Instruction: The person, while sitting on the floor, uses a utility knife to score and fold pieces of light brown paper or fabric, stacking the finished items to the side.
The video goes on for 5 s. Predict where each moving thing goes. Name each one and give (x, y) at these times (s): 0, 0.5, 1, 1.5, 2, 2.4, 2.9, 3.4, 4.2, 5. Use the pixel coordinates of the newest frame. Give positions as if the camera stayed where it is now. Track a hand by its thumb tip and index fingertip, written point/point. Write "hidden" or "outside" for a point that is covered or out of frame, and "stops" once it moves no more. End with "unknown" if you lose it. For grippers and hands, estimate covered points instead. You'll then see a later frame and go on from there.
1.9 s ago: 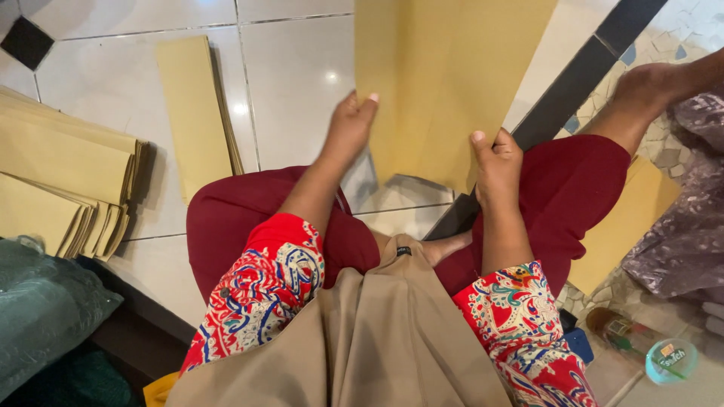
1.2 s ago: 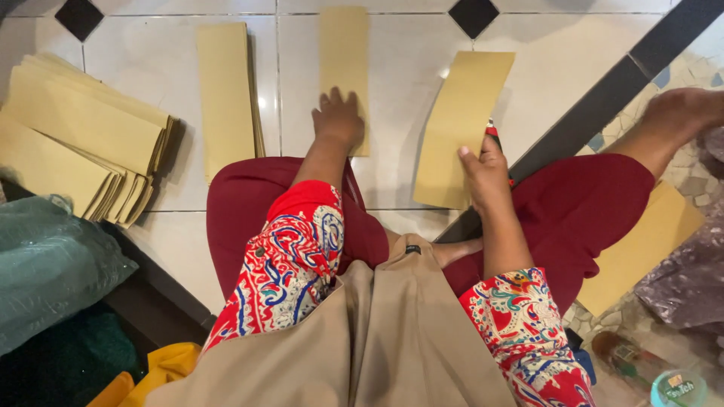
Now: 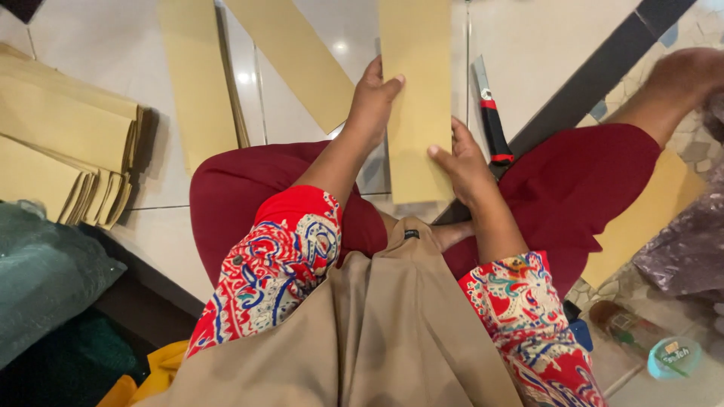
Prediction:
red and black utility knife: (491, 113) (491, 113) (491, 113) (491, 113) (493, 122) (469, 188) (467, 178) (471, 169) (473, 141) (479, 153)
light brown paper strip: (417, 90) (405, 70) (403, 72) (398, 72) (386, 67) (388, 64) (388, 63) (393, 71) (387, 63) (406, 95)
left hand: (402, 77)/(398, 51) (420, 150)/(424, 112) (412, 162)/(422, 126) (411, 158)/(417, 137) (397, 129)/(404, 127) (394, 125)/(403, 123) (406, 130)/(409, 126) (424, 117)/(422, 84) (424, 111)/(412, 79) (431, 136)/(430, 102)
right hand: (430, 147)/(439, 116) (428, 136)/(440, 107) (435, 129)/(447, 104) (436, 131)/(446, 109) (488, 145)/(505, 121) (479, 202)/(473, 170) (466, 188)/(469, 164) (463, 183)/(468, 157) (468, 165)/(468, 137) (486, 168)/(478, 146)

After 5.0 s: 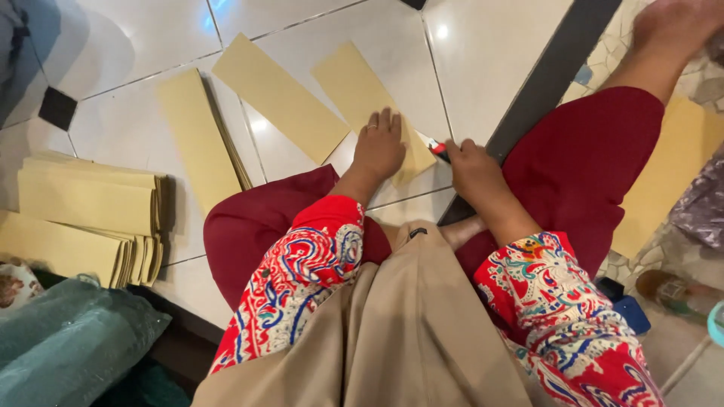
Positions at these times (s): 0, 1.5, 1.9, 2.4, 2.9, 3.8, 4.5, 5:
red and black utility knife: (443, 151) (406, 82) (396, 82) (416, 71) (435, 73) stops
left hand: (406, 144)/(398, 113) (382, 151)/(365, 97) (377, 151)/(363, 99) (376, 151)/(364, 98) (387, 149)/(383, 136) (379, 175)/(379, 165) (386, 177)/(386, 173) (389, 163)/(386, 148)
right hand: (463, 163)/(450, 144) (418, 92)/(408, 69) (411, 94)/(401, 72) (427, 89)/(426, 60) (421, 150)/(429, 128) (408, 147)/(418, 137) (399, 145)/(408, 133) (412, 143)/(412, 118)

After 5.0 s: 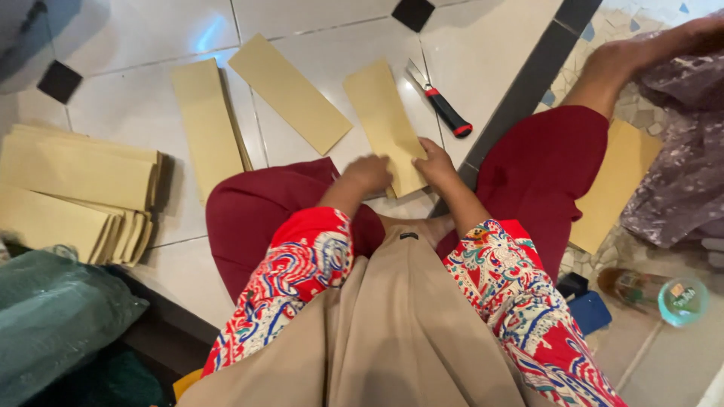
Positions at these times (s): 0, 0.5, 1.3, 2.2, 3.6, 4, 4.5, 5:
light brown paper strip: (387, 125) (375, 96) (348, 65) (338, 93) (195, 113) stops
left hand: (391, 174)/(388, 162) (372, 101)/(374, 87) (341, 70)/(341, 62) (294, 51)/(274, 29) (174, 142)/(180, 132) (187, 138)/(168, 132) (230, 138)/(166, 114) (296, 134)/(271, 102)
right hand: (411, 159)/(411, 137) (416, 153)/(422, 120) (423, 145)/(420, 126) (419, 148)/(424, 126) (417, 131)/(406, 127) (407, 138)/(397, 133) (399, 145)/(391, 139) (392, 156)/(386, 144)

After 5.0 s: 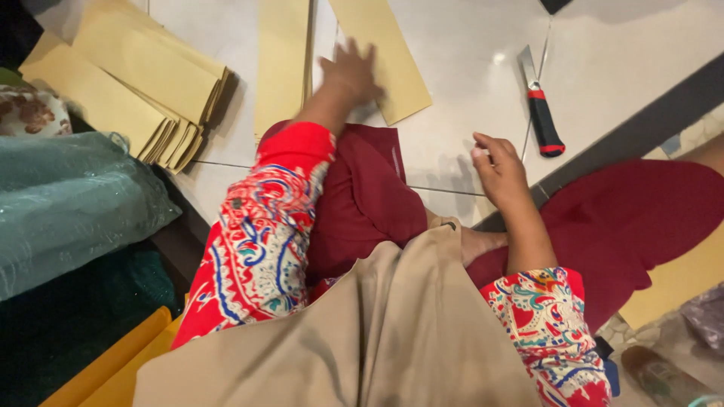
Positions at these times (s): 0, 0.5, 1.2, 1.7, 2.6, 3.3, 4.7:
red and black utility knife: (537, 102) (537, 102) (537, 102) (537, 102) (537, 102) (537, 102) (504, 171)
light brown paper strip: (381, 47) (449, 91) (465, 115) (479, 60) (457, 61) (451, 64) (453, 77)
left hand: (381, 90)/(367, 43) (444, 170)/(449, 129) (469, 158)/(463, 125) (458, 76)/(457, 55) (462, 156)/(474, 125) (451, 123)/(454, 129) (463, 129)/(458, 131)
right hand: (477, 151)/(475, 134) (477, 138)/(488, 123) (475, 142)/(479, 136) (512, 135)/(515, 120) (487, 129)/(489, 116) (531, 113)/(536, 102) (500, 196)/(514, 169)

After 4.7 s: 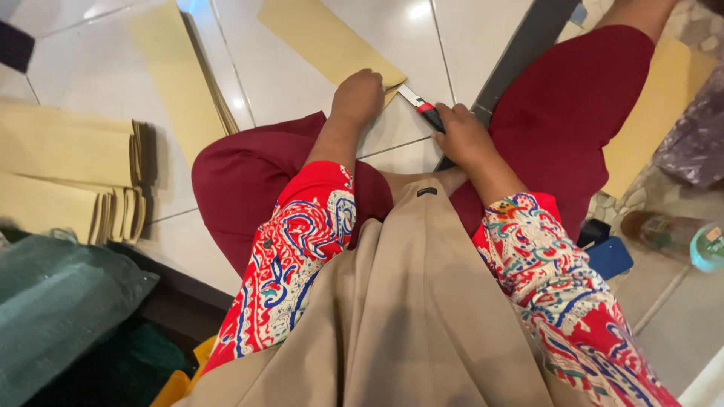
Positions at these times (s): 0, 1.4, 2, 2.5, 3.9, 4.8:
red and black utility knife: (427, 110) (431, 96) (431, 96) (424, 93) (400, 68) (441, 94)
light brown paper strip: (329, 43) (332, 58) (327, 60) (327, 62) (323, 68) (368, 79)
left hand: (377, 88)/(375, 93) (384, 84)/(365, 54) (384, 86)/(362, 55) (386, 88)/(362, 56) (382, 90)/(357, 59) (370, 103)/(338, 46)
right hand: (435, 135)/(436, 105) (438, 122)/(434, 95) (440, 122)/(434, 94) (435, 118)/(428, 90) (411, 91)/(404, 61) (453, 115)/(444, 90)

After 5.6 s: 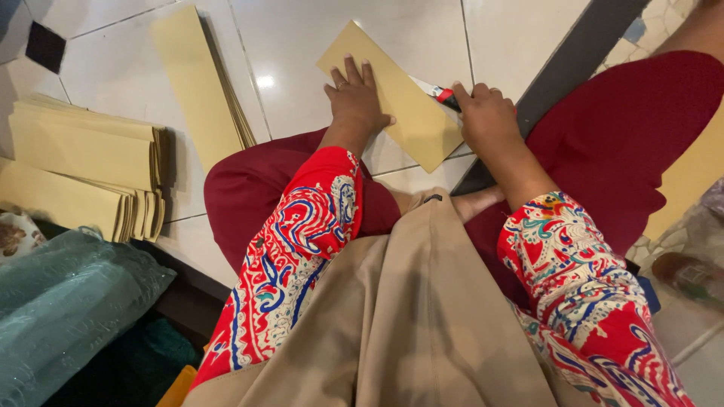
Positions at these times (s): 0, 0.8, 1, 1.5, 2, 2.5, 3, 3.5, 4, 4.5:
red and black utility knife: (450, 98) (422, 75) (411, 62) (407, 42) (440, 40) stops
light brown paper strip: (391, 96) (387, 101) (386, 102) (389, 102) (395, 98) (402, 98) (379, 47) (224, 19) (183, 79) (174, 82)
left hand: (393, 122)/(364, 61) (392, 126)/(362, 66) (393, 129)/(363, 69) (396, 128)/(365, 69) (401, 125)/(372, 64) (402, 127)/(377, 71) (381, 76)/(367, 51) (205, 16)/(193, 4) (166, 130)/(166, 137) (207, 88)/(134, 77)
right hand: (471, 113)/(458, 83) (443, 91)/(428, 59) (431, 78)/(417, 46) (419, 62)/(417, 23) (448, 127)/(454, 104) (451, 126)/(459, 112) (435, 111)/(434, 87) (469, 138)/(466, 114) (457, 139)/(453, 119) (447, 145)/(443, 127)

